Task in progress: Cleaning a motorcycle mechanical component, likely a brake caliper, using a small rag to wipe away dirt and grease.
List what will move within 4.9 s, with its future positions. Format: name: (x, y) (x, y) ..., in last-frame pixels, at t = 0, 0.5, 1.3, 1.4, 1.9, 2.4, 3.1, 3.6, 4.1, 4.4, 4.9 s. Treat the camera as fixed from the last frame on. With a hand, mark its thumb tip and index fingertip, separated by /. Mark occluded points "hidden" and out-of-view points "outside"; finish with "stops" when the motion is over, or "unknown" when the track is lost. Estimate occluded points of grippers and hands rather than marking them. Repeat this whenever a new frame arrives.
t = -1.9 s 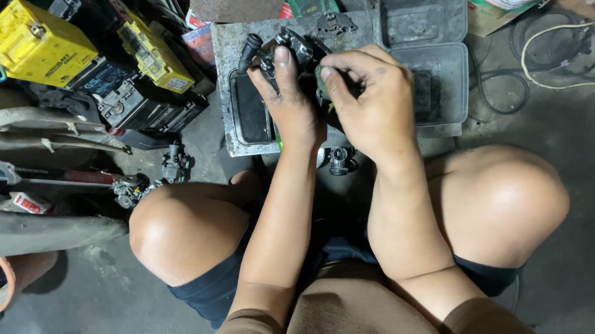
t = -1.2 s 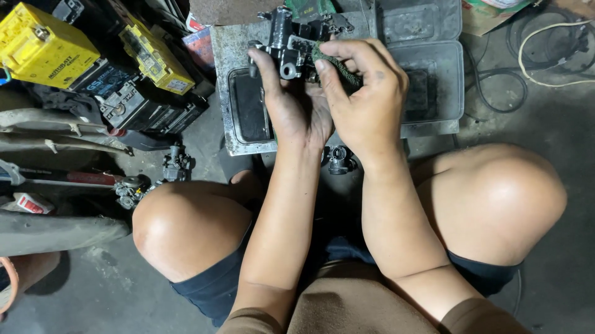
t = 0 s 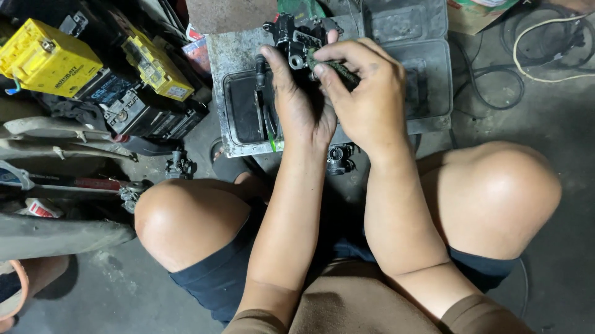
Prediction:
black motorcycle brake caliper: (297, 45) (304, 51) (295, 49) (292, 48) (280, 52) (278, 56) (271, 58) (272, 56) (266, 64) (275, 62) (280, 65)
small green rag: (337, 70) (336, 78) (331, 75) (330, 77) (319, 68) (307, 77) (312, 84) (311, 86) (299, 75) (310, 88) (320, 90)
left hand: (264, 51)/(303, 26) (277, 65)/(323, 46) (285, 61)/(280, 58) (290, 63)/(282, 48) (264, 58)/(266, 54) (262, 59)/(261, 57) (243, 61)/(290, 40) (248, 59)/(269, 46) (233, 64)/(260, 39) (242, 57)/(266, 46) (253, 55)/(276, 49)
right hand: (322, 75)/(320, 57) (325, 82)/(319, 67) (311, 73)/(312, 62) (315, 73)/(316, 62) (310, 83)/(302, 61) (306, 84)/(297, 66) (304, 82)/(286, 66) (311, 76)/(297, 66) (302, 87)/(294, 64) (312, 94)/(299, 73) (321, 96)/(311, 77)

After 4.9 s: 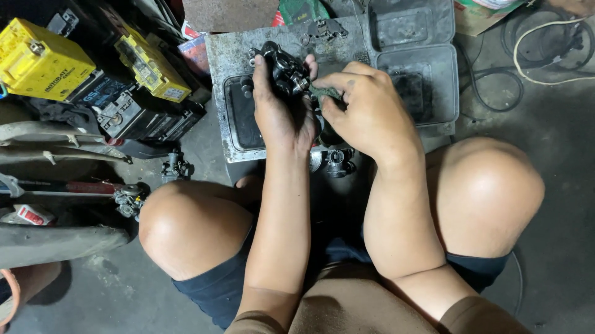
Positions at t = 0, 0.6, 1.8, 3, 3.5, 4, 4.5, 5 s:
black motorcycle brake caliper: (284, 71) (285, 71) (295, 80) (305, 83) (299, 83) (301, 84) (308, 84) (308, 90)
small green rag: (326, 97) (323, 81) (320, 89) (332, 104) (340, 119) (344, 117) (334, 121) (340, 106)
left hand: (257, 61)/(280, 54) (249, 74)/(289, 52) (273, 63)/(298, 70) (298, 66)/(302, 64) (319, 79)/(298, 59) (264, 66)/(296, 71) (299, 74)/(309, 59) (294, 81)/(317, 57)
right hand: (327, 103)/(317, 84) (312, 96)/(321, 71) (310, 74)/(313, 61) (334, 88)/(325, 75) (337, 95)/(335, 89) (349, 83)/(348, 76) (333, 94)/(334, 86) (335, 89)/(338, 76)

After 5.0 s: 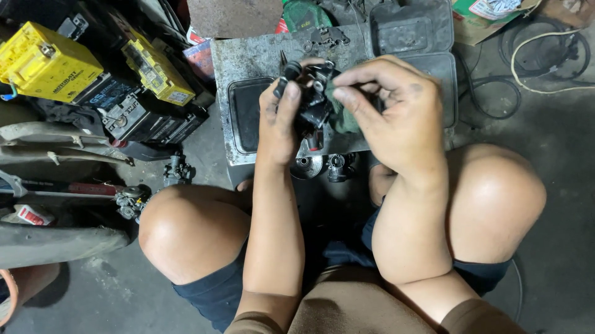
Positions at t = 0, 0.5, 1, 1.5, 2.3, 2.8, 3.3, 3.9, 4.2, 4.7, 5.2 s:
black motorcycle brake caliper: (311, 96) (317, 98) (317, 98) (305, 101) (287, 88) (297, 99) (290, 96) (290, 120) (292, 125) (275, 112) (254, 123)
small green rag: (343, 111) (352, 102) (355, 102) (341, 121) (329, 94) (333, 110) (330, 119) (313, 114) (338, 103) (332, 120) (312, 139)
left hand: (297, 87)/(320, 64) (318, 105)/(325, 92) (318, 109)/(323, 81) (267, 91)/(291, 67) (241, 78)/(291, 62) (257, 78)/(287, 79) (249, 77)/(276, 79) (245, 86)/(278, 87) (248, 82)/(283, 84) (235, 97)/(278, 97) (227, 100)/(273, 103)
right hand: (338, 95)/(341, 82) (340, 86)/(345, 75) (353, 67)/(365, 56) (332, 92)/(322, 57) (301, 109)/(321, 79) (313, 90)/(316, 70) (310, 114)/(308, 97) (314, 117)/(303, 104) (315, 104)/(319, 89) (315, 119)/(307, 102) (300, 140)/(286, 126)

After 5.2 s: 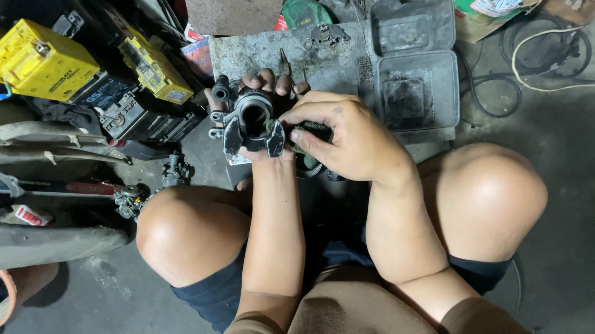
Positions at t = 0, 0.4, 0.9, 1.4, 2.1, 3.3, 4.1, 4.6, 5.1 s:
black motorcycle brake caliper: (253, 121) (254, 129) (259, 132) (262, 135) (290, 92) (298, 101) (291, 94) (294, 94) (303, 91)
small green rag: (311, 137) (311, 147) (315, 153) (323, 159) (341, 111) (346, 131) (355, 97) (350, 93) (338, 107)
left hand: (225, 97)/(272, 101) (212, 92)/(258, 99) (216, 87)/(265, 103) (211, 103)/(269, 105) (232, 73)/(296, 55) (255, 85)/(296, 69) (247, 79)/(276, 69) (259, 80)/(282, 73) (265, 75)/(293, 73)
right hand: (299, 138)/(285, 124) (299, 146)/(277, 138) (304, 151)/(281, 144) (300, 176)/(288, 148) (316, 125)/(314, 104) (334, 117)/(329, 105) (337, 80)/(345, 70) (323, 95)/(328, 86) (320, 104)/(312, 94)

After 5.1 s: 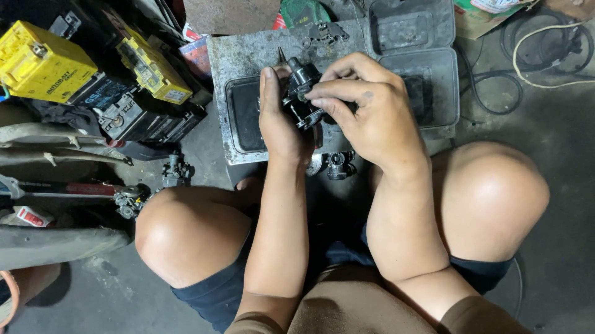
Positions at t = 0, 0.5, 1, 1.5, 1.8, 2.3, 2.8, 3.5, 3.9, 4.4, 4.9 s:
black motorcycle brake caliper: (301, 91) (297, 85) (290, 85) (295, 89) (297, 88) (324, 113) (316, 106) (297, 109) (300, 111) stops
small green rag: (337, 108) (338, 104) (323, 98) (329, 101) (331, 117) (336, 102) (353, 124) (339, 114) (334, 92) (344, 121) (337, 96)
left hand: (263, 76)/(291, 73) (255, 82)/(286, 74) (266, 94)/(273, 75) (286, 103)/(278, 87) (273, 96)/(269, 74) (305, 81)/(305, 51) (287, 76)/(286, 46) (259, 79)/(282, 53) (270, 82)/(288, 56) (279, 84)/(294, 54) (276, 87)/(290, 61)
right hand: (318, 104)/(310, 95) (311, 109)/(313, 95) (306, 92)/(322, 82) (321, 102)/(325, 74) (325, 107)/(332, 84) (347, 99)/(330, 90) (355, 96)/(344, 91) (328, 91)/(326, 81) (334, 82)/(334, 72) (336, 100)/(332, 90) (339, 83)/(339, 71)

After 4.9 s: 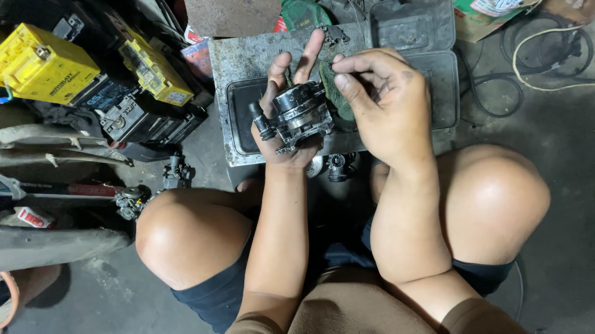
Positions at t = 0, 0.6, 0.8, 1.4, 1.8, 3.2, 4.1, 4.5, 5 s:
black motorcycle brake caliper: (299, 113) (302, 116) (303, 107) (317, 84) (311, 102) (293, 107) (296, 105) (297, 113) (301, 113)
small green rag: (337, 95) (339, 102) (341, 109) (356, 93) (345, 111) (335, 116) (334, 109) (333, 135) (334, 122)
left hand: (276, 87)/(289, 60) (280, 98)/(295, 54) (261, 79)/(280, 94) (297, 71)/(293, 77) (282, 74)/(308, 75) (267, 80)/(291, 85) (260, 81)/(286, 82) (268, 85)/(285, 85) (274, 79)/(289, 88)
right hand: (339, 82)/(339, 70) (325, 88)/(337, 70) (331, 81)/(328, 66) (348, 61)/(350, 47) (328, 86)/(327, 64) (317, 115)/(306, 82) (325, 108)/(322, 85) (328, 121)/(330, 104) (338, 113)/(317, 100)

